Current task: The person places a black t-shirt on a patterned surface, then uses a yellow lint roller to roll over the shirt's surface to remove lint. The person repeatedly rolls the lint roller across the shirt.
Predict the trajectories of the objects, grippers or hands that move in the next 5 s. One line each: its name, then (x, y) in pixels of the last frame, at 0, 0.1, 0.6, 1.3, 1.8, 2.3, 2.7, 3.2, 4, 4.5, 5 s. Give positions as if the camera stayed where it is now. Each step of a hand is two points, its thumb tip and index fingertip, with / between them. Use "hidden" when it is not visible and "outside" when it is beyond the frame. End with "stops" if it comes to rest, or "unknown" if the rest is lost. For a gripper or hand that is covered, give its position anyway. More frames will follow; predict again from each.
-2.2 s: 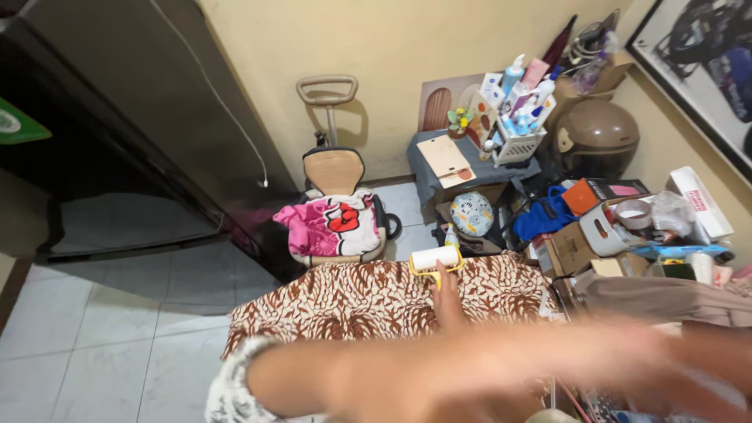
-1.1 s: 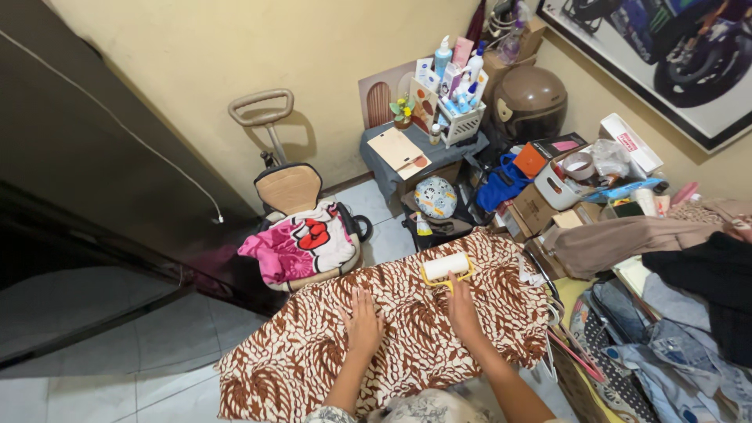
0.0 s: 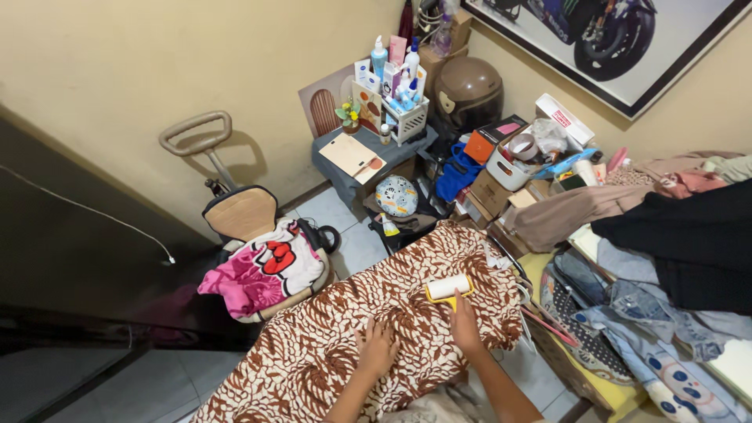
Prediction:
black t-shirt: (696, 243) (696, 243) (696, 243) (696, 243) (696, 243) outside outside outside (397, 220) (331, 354) (328, 306)
left hand: (397, 342)/(388, 327) (402, 341)/(392, 326) (444, 311)/(438, 314) (433, 293)/(429, 304) (552, 232)/(548, 229) (666, 214)/(669, 204) (706, 223)/(705, 241) (702, 233)/(722, 248) (259, 268)/(277, 243) outside (219, 382)/(228, 361)
right hand: (447, 306)/(456, 282) (449, 304)/(458, 278) (464, 286)/(468, 267) (671, 293)/(666, 282) outside outside outside outside (525, 153)/(509, 140) (439, 312)/(424, 303) (434, 256)/(431, 242)

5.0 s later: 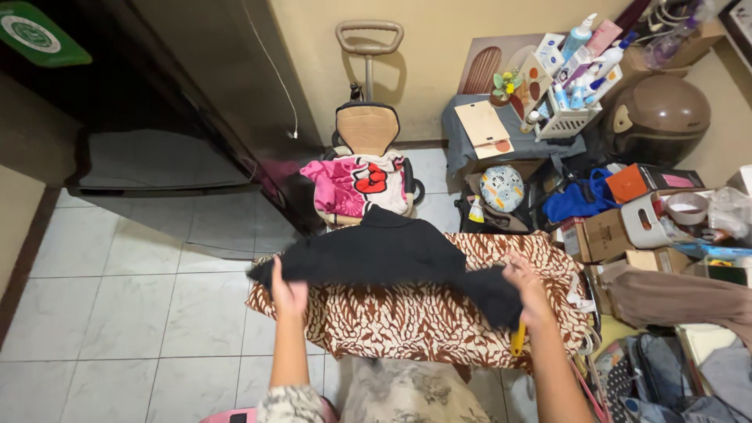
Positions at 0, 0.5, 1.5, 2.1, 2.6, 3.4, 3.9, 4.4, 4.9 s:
yellow lint roller: (518, 337) (518, 337) (518, 337) (518, 337) (518, 337) (518, 337) (518, 337) (518, 337) (523, 304)
black t-shirt: (382, 256) (373, 291) (386, 258) (404, 341) (495, 293) (415, 296) (416, 290) (407, 290) (417, 295)
left hand: (274, 259)/(286, 249) (209, 335)/(223, 304) (226, 264)/(236, 253) (380, 318)/(372, 289) (376, 292)/(376, 279) (317, 278)/(308, 245) (364, 351)/(350, 347) (333, 280)/(340, 295) (264, 287)/(248, 289)
right hand: (505, 272)/(508, 258) (544, 307)/(535, 284) (495, 238)/(491, 227) (454, 249)/(452, 256) (718, 215)/(693, 216) (559, 280)/(562, 265) (457, 364)/(468, 374) (510, 333)/(525, 331) (510, 327)/(533, 316)

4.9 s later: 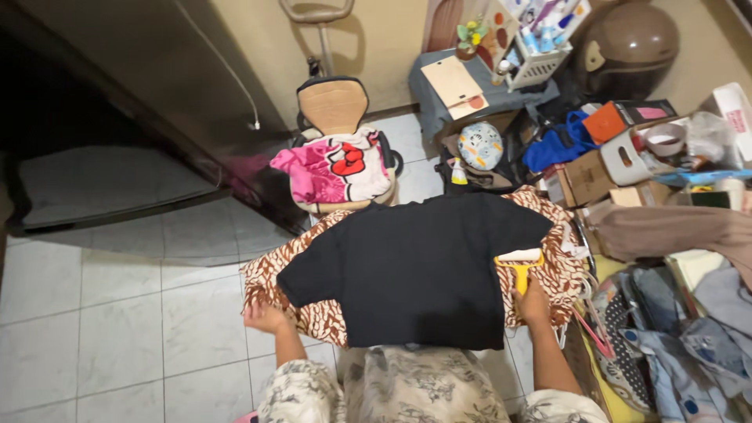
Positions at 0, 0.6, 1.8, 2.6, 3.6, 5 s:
yellow lint roller: (521, 263) (549, 243) (492, 241) (489, 236) (492, 240) (494, 245)
left hand: (256, 292)/(240, 297) (444, 270)/(444, 259) (461, 234)/(467, 216) (475, 237)/(466, 214) (483, 246)/(471, 218) (482, 248)/(467, 214)
right hand: (508, 284)/(528, 269) (530, 276)/(535, 269) (527, 225)/(507, 209) (521, 222)/(503, 218) (501, 257)/(513, 225) (519, 241)/(501, 230)

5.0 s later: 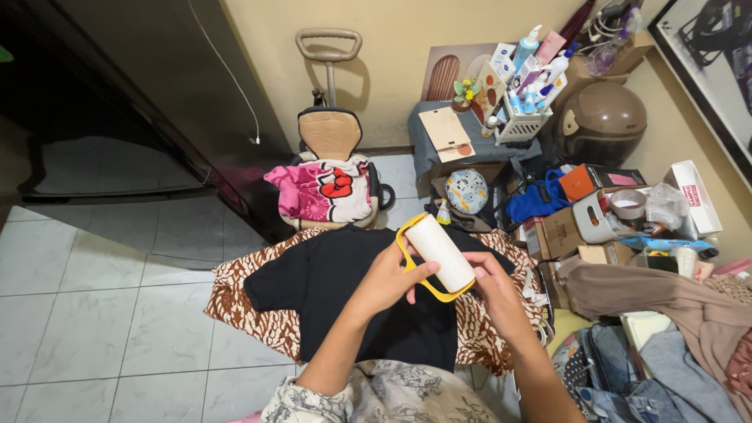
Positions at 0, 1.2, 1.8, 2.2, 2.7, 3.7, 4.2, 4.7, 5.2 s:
left hand: (437, 267)/(430, 236) (440, 265)/(425, 233) (443, 269)/(422, 230) (454, 270)/(415, 253) (453, 270)/(414, 252) (449, 267)/(409, 245) (450, 267)/(407, 248) (451, 273)/(405, 249) (445, 274)/(402, 251)
right hand: (475, 267)/(461, 256) (465, 287)/(469, 263) (480, 279)/(476, 266) (465, 293)/(473, 270) (474, 289)/(474, 271) (470, 292)/(475, 284) stops

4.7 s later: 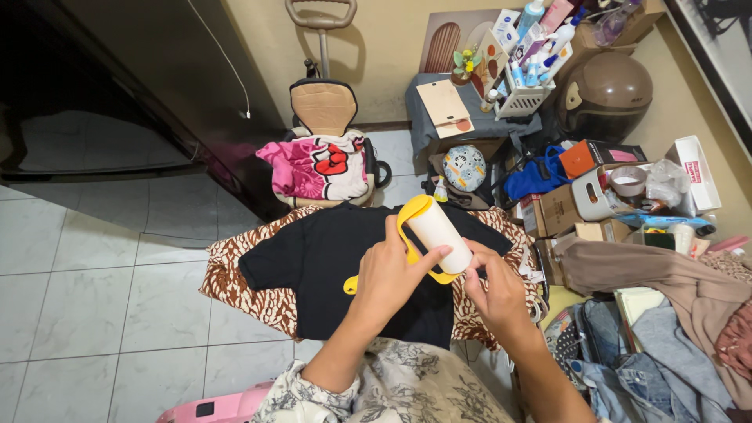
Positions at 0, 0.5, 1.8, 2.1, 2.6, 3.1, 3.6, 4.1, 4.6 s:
yellow lint roller: (434, 239) (430, 240) (431, 259) (426, 258) (438, 266) (437, 269) (427, 239) (436, 241) (431, 238)
left hand: (448, 250)/(401, 225) (441, 251)/(399, 228) (426, 276)/(421, 232) (427, 283)/(420, 230) (439, 287)/(432, 241) (439, 291)/(433, 246) (425, 256)/(409, 224) (437, 271)/(424, 233) (434, 265)/(420, 231)
right hand: (470, 270)/(473, 264) (469, 271)/(475, 262) (455, 296)/(473, 282) (460, 291)/(468, 284) (467, 267)/(464, 242) (451, 255)/(450, 249) (431, 278)/(433, 271) (438, 265)/(448, 257) (437, 262)/(434, 250)

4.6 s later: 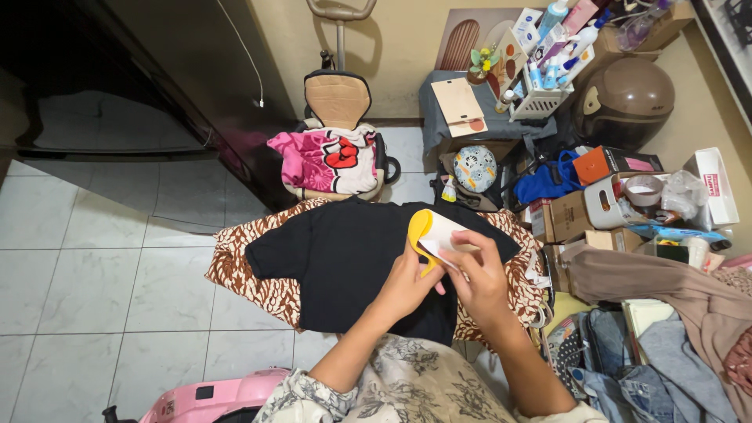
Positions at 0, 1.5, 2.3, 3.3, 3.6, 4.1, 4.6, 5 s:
yellow lint roller: (441, 239) (446, 247) (456, 253) (446, 266) (442, 268) (434, 265) (433, 264) (442, 275)
left hand: (443, 266)/(430, 230) (456, 264)/(431, 227) (445, 259)/(447, 243) (455, 292)/(452, 251) (449, 294)/(445, 252) (435, 293)/(442, 248) (449, 301)/(442, 248) (452, 305)/(445, 251)
right hand: (446, 263)/(444, 251) (466, 248)/(470, 235) (466, 293)/(487, 283) (495, 255)/(502, 240) (494, 258)/(532, 216) (481, 304)/(485, 283) (469, 312)/(469, 286) (481, 279)/(473, 277)

